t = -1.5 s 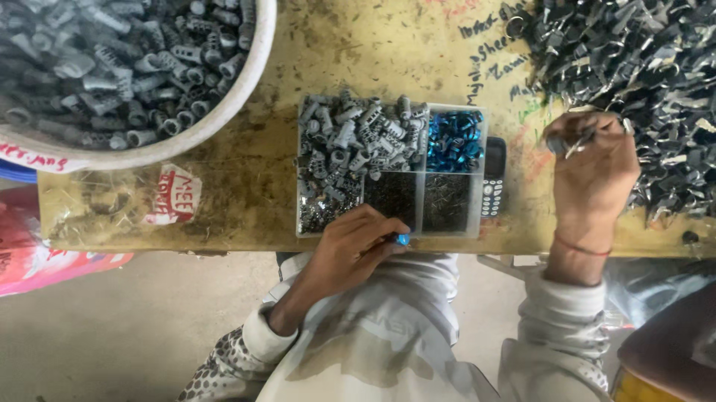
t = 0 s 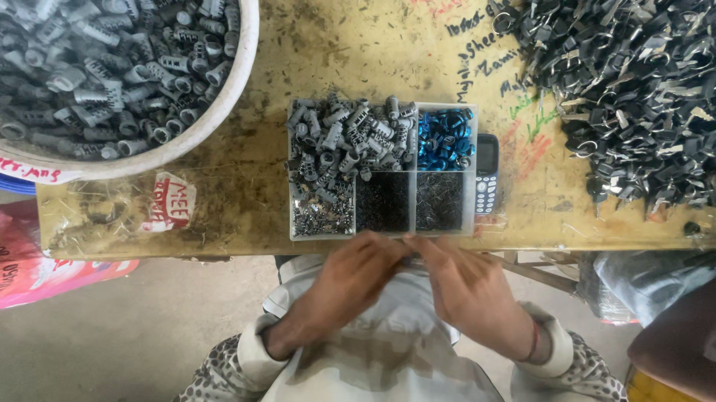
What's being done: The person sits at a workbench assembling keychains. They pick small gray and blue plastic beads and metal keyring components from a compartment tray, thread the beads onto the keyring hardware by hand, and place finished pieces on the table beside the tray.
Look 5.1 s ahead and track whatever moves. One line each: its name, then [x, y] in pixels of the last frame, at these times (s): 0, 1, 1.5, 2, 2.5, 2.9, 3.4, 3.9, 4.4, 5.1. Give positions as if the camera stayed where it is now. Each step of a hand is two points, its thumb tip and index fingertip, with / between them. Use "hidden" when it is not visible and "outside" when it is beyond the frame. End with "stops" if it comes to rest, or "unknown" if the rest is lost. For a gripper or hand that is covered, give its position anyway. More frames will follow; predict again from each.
left hand: [398, 269]/[407, 248] [327, 229]/[329, 219] [332, 226]/[330, 218] [337, 224]/[331, 222] [328, 225]/[334, 211] [351, 233]/[355, 221] [368, 235]/[366, 224] [369, 237]/[371, 226] [376, 250]/[378, 238] [388, 234]/[389, 221]
right hand: [439, 264]/[425, 236] [523, 192]/[516, 169] [400, 217]/[394, 196] [396, 208]/[394, 194] [402, 206]/[400, 197] [389, 226]/[388, 221] [385, 228]/[379, 234] [385, 231]/[382, 231] [390, 244]/[384, 221] [407, 228]/[398, 204]

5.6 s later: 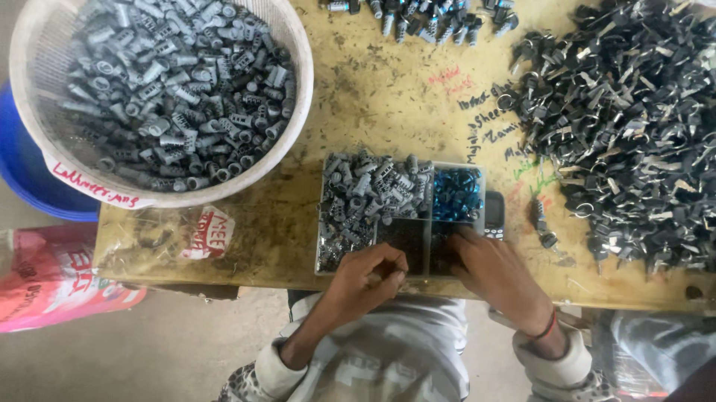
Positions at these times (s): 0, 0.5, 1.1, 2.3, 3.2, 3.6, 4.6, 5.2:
left hand: [400, 276]/[400, 268] [399, 283]/[401, 278] [394, 278]/[398, 272] [388, 309]/[392, 308] [384, 286]/[382, 290] [381, 288]/[379, 292] [384, 294]/[380, 296] [389, 291]/[383, 291]
right hand: [453, 264]/[454, 248] [463, 246]/[459, 237] [414, 279]/[415, 278] [409, 286]/[403, 272] [409, 280]/[405, 263] [403, 285]/[400, 269] [414, 295]/[403, 283] [412, 288]/[411, 277]

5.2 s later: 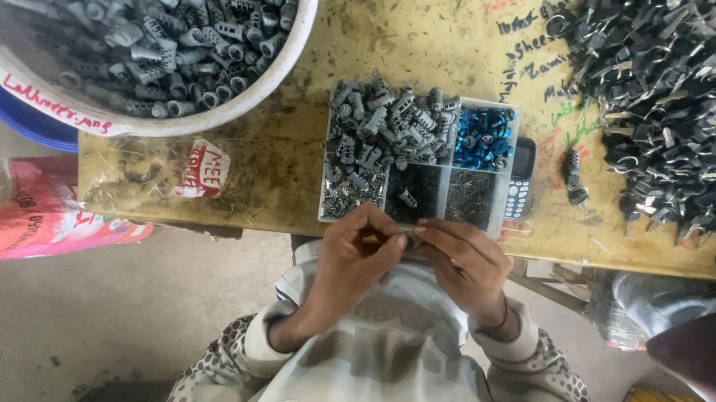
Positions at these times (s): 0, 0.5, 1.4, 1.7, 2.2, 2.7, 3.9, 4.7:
gray slotted lock cylinder: [409, 240] [412, 241] [417, 223] [419, 217] [414, 216] [413, 214] [420, 235] [418, 256]
blue metal cap: hidden hidden hidden hidden hidden hidden [433, 239] [428, 263]
left hand: [399, 241]/[392, 241] [400, 245]/[392, 246] [406, 241]/[407, 228] [422, 222]/[420, 213] [416, 225]/[419, 219] [413, 221]/[416, 216] [406, 255]/[410, 245] [424, 268]/[427, 250]
right hand: [423, 239]/[424, 229] [427, 240]/[428, 231] [408, 245]/[423, 224] [494, 125]/[495, 115] [478, 116]/[484, 109] [518, 139]/[522, 137] [448, 251]/[431, 229] [478, 255]/[478, 230]

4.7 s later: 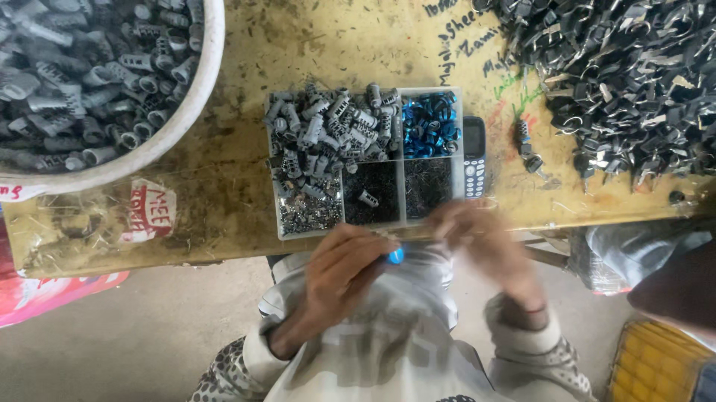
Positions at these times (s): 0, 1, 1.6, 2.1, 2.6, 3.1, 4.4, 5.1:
black-headed keys on a ring: [533, 163] [398, 225] [428, 309] hidden hidden hidden hidden hidden
blue metal cap: [395, 256] hidden [472, 318] hidden hidden hidden hidden hidden
left hand: [393, 261]/[391, 243] [377, 252]/[376, 236] [368, 275]/[372, 284] [314, 228]/[311, 221] [323, 209]/[316, 208] [321, 215]/[317, 204] [349, 222]/[347, 211] [370, 211]/[373, 198]
right hand: [445, 236]/[441, 212] [397, 238]/[417, 226] [461, 330]/[419, 289] [388, 203]/[389, 193] [378, 199]/[380, 182] [384, 198]/[389, 188] [385, 205]/[385, 196] [386, 207]/[372, 209]

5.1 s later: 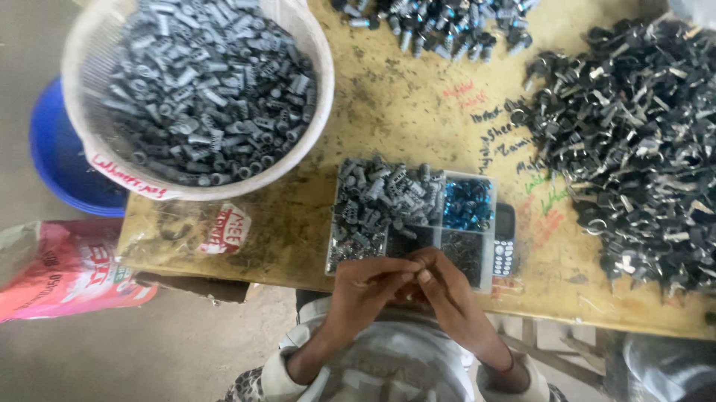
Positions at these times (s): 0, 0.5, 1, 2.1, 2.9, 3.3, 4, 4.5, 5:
left hand: [408, 274]/[413, 264] [411, 266]/[412, 254] [407, 259]/[413, 257] [409, 273]/[415, 267] [401, 271]/[407, 266] [411, 277]/[416, 274] [409, 281]/[415, 277] [410, 288]/[414, 281] [411, 297]/[416, 294]
right hand: [423, 273]/[410, 273] [427, 264]/[428, 253] [422, 257]/[419, 247] [422, 269]/[417, 260] [465, 264]/[468, 247] [427, 277]/[435, 266] [426, 288]/[430, 282] [425, 293]/[433, 285] [429, 301]/[428, 296]

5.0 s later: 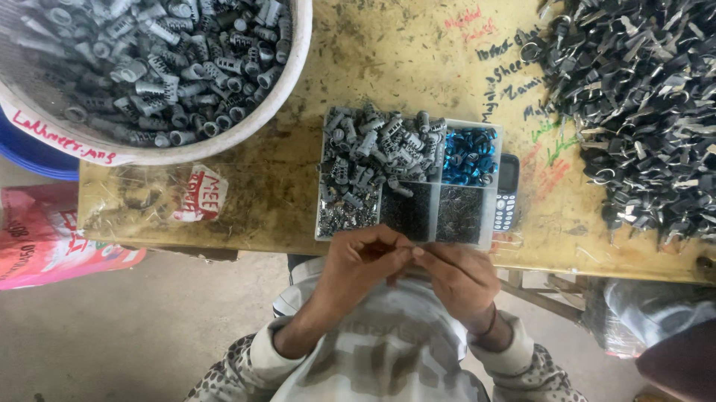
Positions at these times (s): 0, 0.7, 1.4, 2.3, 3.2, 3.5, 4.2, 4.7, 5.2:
gray slotted lock cylinder: [403, 191] [405, 192] [408, 254] hidden [425, 248] [423, 250] [423, 273] [411, 248] [408, 257]
blue metal cap: hidden hidden hidden hidden [438, 248] [431, 249] [422, 274] [416, 248] [411, 255]
left hand: [405, 254]/[410, 250] [398, 255]/[401, 253] [401, 261]/[397, 261] [413, 262]/[419, 255] [407, 265]/[412, 258] [411, 266]/[415, 257] [421, 272]/[425, 256] [416, 252]/[420, 235] [409, 259]/[413, 243]
right hand: [423, 257]/[423, 253] [409, 200]/[417, 190] [425, 260]/[416, 243] [485, 145]/[488, 139] [448, 261]/[436, 241] [442, 255]/[431, 239] [463, 241]/[462, 215] [613, 153]/[620, 147] [647, 187]/[645, 185]

